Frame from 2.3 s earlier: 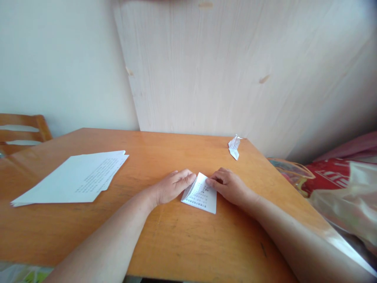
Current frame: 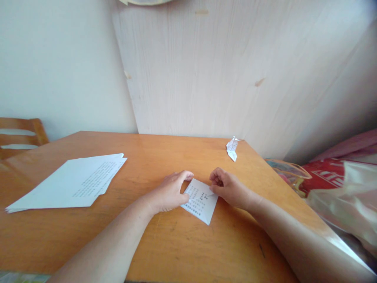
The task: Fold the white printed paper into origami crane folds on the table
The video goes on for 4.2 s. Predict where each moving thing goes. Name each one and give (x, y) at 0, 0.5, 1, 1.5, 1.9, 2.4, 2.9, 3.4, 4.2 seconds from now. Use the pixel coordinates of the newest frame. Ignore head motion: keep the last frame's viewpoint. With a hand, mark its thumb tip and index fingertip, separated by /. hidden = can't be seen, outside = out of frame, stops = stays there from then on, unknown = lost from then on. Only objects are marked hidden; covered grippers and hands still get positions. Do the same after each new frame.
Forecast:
partly folded white printed paper: (200, 200) (198, 185) (200, 180) (206, 180) (198, 174) (198, 178) (204, 187) (206, 184) (207, 179)
left hand: (186, 195)/(195, 178) (191, 182)/(191, 167) (191, 180)/(184, 160) (205, 187)/(203, 177) (195, 174)/(197, 176) (196, 176)/(196, 179) (202, 181)/(197, 188) (196, 174)/(200, 180) (196, 177)/(198, 176)
right hand: (214, 189)/(213, 184) (216, 171)/(218, 164) (207, 183)/(200, 178) (207, 180)/(203, 180) (218, 166)/(213, 174) (204, 183)/(207, 188) (207, 178)/(207, 181) (217, 168)/(221, 177) (222, 163)/(221, 174)

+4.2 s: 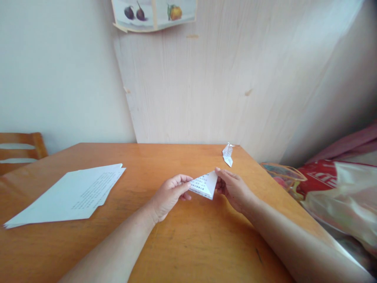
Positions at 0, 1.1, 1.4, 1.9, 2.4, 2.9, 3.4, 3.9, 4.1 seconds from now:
partly folded white printed paper: (204, 186) (200, 182) (197, 183) (197, 178) (196, 182) (197, 184) (196, 179) stops
left hand: (192, 184)/(195, 183) (188, 179)/(188, 182) (187, 178)/(184, 182) (187, 178)/(180, 166) (186, 180)/(186, 171) (190, 184)/(192, 180) (188, 177)/(192, 178) stops
right hand: (217, 169)/(217, 180) (213, 175)/(211, 180) (214, 172)/(210, 170) (210, 179)/(210, 167) (210, 178)/(205, 178) (211, 175)/(210, 181) (211, 178)/(208, 181) (211, 181)/(210, 169) (212, 185)/(209, 169)

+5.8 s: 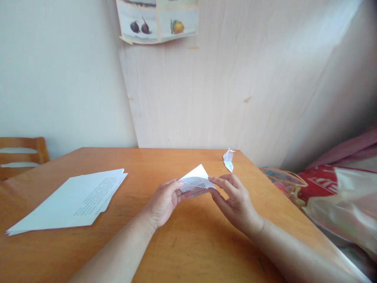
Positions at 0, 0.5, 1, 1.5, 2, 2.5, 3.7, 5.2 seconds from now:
partly folded white printed paper: (196, 182) (194, 186) (200, 182) (183, 177) (182, 175) (183, 171) (201, 183) (198, 180)
left hand: (184, 182)/(193, 181) (180, 179)/(188, 178) (191, 188)/(200, 177) (178, 176)/(179, 168) (180, 176)/(179, 166) (180, 176)/(182, 166) (194, 191)/(192, 182) (183, 177)/(181, 181)
right hand: (214, 191)/(210, 180) (215, 195)/(208, 193) (213, 190)/(211, 185) (211, 191)/(207, 190) (213, 188)/(210, 187) (213, 181)/(216, 183) (211, 184)/(212, 185) (213, 182)/(212, 181)

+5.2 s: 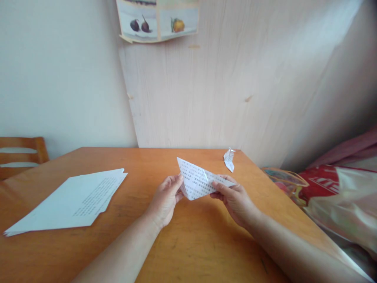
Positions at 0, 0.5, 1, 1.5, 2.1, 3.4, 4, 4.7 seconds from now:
partly folded white printed paper: (199, 180) (197, 183) (195, 184) (196, 185) (194, 186) (199, 209) (196, 207) (193, 215)
left hand: (183, 177)/(182, 180) (189, 184)/(190, 175) (189, 184)/(191, 182) (193, 186)/(193, 178) (187, 183)/(183, 184) (191, 188)/(191, 188) (188, 184)/(189, 184) (196, 193)/(201, 196)
right hand: (215, 182)/(213, 181) (212, 186)/(211, 185) (210, 193)/(205, 190) (208, 194)/(205, 190) (212, 196)/(205, 188) (215, 188)/(212, 179) (216, 180)/(212, 182) (213, 190)/(208, 182)

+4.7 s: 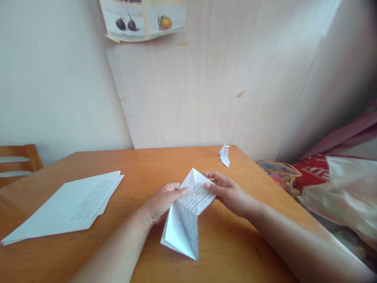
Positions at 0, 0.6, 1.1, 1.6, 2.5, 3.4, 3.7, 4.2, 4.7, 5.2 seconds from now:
partly folded white printed paper: (188, 211) (192, 214) (189, 215) (204, 200) (196, 191) (194, 191) (197, 186) (200, 181) (196, 175) (196, 183)
left hand: (191, 190)/(196, 192) (191, 189)/(197, 194) (191, 186)/(196, 190) (185, 177)/(194, 183) (191, 189)/(185, 183) (189, 189)/(190, 184) (189, 188)/(189, 184) (200, 206)/(195, 179) (187, 181)/(192, 182) (190, 186)/(197, 185)
right hand: (207, 185)/(203, 178) (208, 184)/(203, 181) (204, 183)/(209, 197) (207, 180)/(210, 191) (206, 181)/(206, 187) (204, 187)/(203, 188) (206, 181)/(208, 184) (209, 179)/(210, 173) (210, 174)/(209, 169) (212, 176)/(213, 177)

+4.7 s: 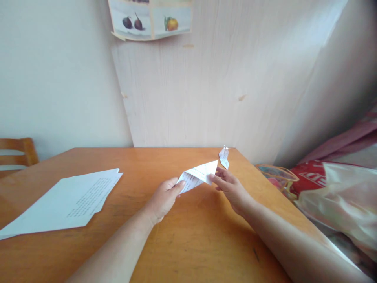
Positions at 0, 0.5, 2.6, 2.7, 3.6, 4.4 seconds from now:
partly folded white printed paper: (197, 176) (196, 183) (145, 172) (142, 172) stops
white origami paper crane: (224, 157) (224, 157) (224, 158) (221, 160) (187, 193) (190, 191)
left hand: (187, 181)/(192, 182) (191, 186)/(197, 186) (166, 185)/(164, 185) (168, 186)/(164, 186) (174, 192)/(182, 191) unknown
right hand: (210, 175)/(209, 170) (213, 177)/(213, 179) (224, 171)/(225, 167) unknown

